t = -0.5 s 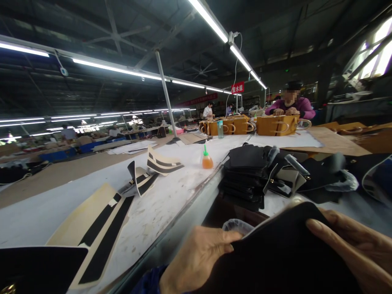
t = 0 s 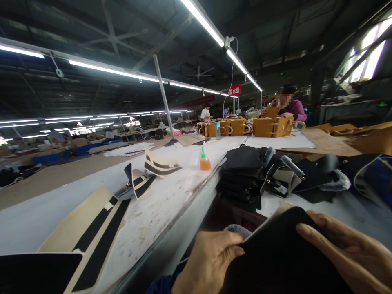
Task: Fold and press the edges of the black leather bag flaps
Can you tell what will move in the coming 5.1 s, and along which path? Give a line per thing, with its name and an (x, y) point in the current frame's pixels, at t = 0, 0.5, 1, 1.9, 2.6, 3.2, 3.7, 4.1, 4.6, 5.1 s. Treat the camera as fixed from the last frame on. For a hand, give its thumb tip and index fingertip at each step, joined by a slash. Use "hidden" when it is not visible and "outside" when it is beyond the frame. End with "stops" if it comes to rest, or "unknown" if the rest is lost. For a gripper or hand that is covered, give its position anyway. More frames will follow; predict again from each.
black leather bag flap with wrapped handle: (276, 257) (266, 254) (264, 260) (267, 270) (232, 267) (226, 254) (222, 255) (222, 256) hidden hidden
left hand: (243, 245)/(251, 256) (235, 231)/(246, 225) (239, 238)/(246, 244) (245, 246)/(254, 245) (222, 239)/(223, 259) (205, 220)/(208, 225) (175, 216)/(174, 222) (171, 212)/(171, 222) (177, 207)/(178, 210) (168, 206)/(169, 214)

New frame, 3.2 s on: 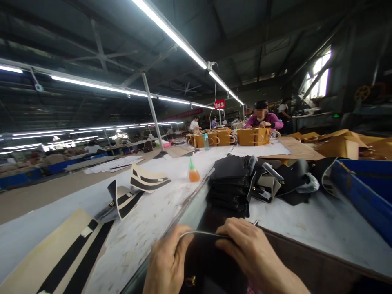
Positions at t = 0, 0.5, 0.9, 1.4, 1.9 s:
left hand: (189, 233)/(193, 238) (160, 232)/(160, 239) (155, 228)/(156, 239) (162, 223)/(164, 226) (154, 223)/(155, 232)
right hand: (215, 237)/(217, 238) (232, 258)/(236, 246) (253, 251)/(252, 244) unknown

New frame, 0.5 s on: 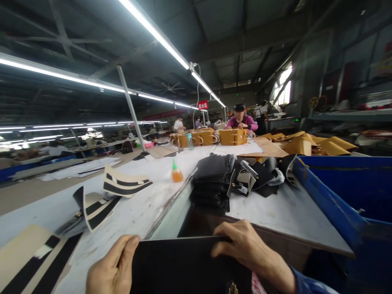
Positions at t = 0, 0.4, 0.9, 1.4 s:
left hand: (137, 240)/(137, 248) (130, 236)/(132, 248) (139, 229)/(143, 232) (131, 231)/(133, 240)
right hand: (210, 255)/(216, 243) (230, 245)/(230, 238) unknown

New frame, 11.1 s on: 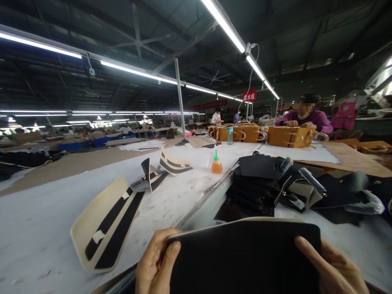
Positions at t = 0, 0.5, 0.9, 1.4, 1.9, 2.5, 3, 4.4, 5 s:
black leather bag flap with wrapped handle: (244, 257) (270, 262) (272, 265) (280, 274) (286, 273) (290, 276) (290, 275) (291, 293) (250, 276)
left hand: (176, 237)/(177, 234) (212, 238)/(219, 244) (227, 244)/(230, 259) (236, 266)/(253, 262) (240, 254)/(250, 263) (255, 260)/(260, 272) (260, 255)/(260, 272) (266, 267)/(263, 285) (242, 242)/(241, 268)

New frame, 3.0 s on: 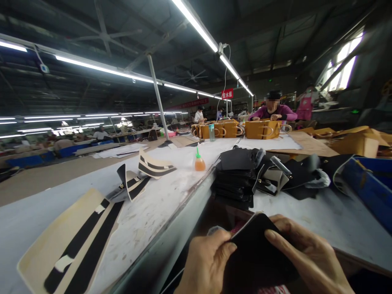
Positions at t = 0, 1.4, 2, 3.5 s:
black leather bag flap with wrapped handle: (257, 255) (253, 270) (220, 261) (199, 238)
left hand: (233, 243)/(234, 258) (236, 253)/(236, 270) (210, 236)/(214, 260) (161, 227)/(155, 223)
right hand: (266, 232)/(270, 240) (244, 251)/(245, 249) (218, 254)/(209, 245) (217, 242)/(222, 233)

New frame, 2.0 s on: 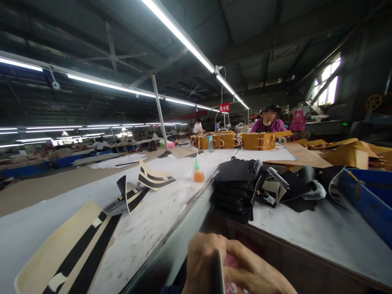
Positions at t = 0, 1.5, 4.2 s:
black leather bag flap with wrapped handle: (219, 276) (198, 252) (288, 187)
left hand: (208, 244)/(212, 271) (160, 239)/(154, 236) (149, 238)/(149, 241)
right hand: (216, 265)/(208, 257) (216, 254)/(220, 245) (317, 189)/(311, 182)

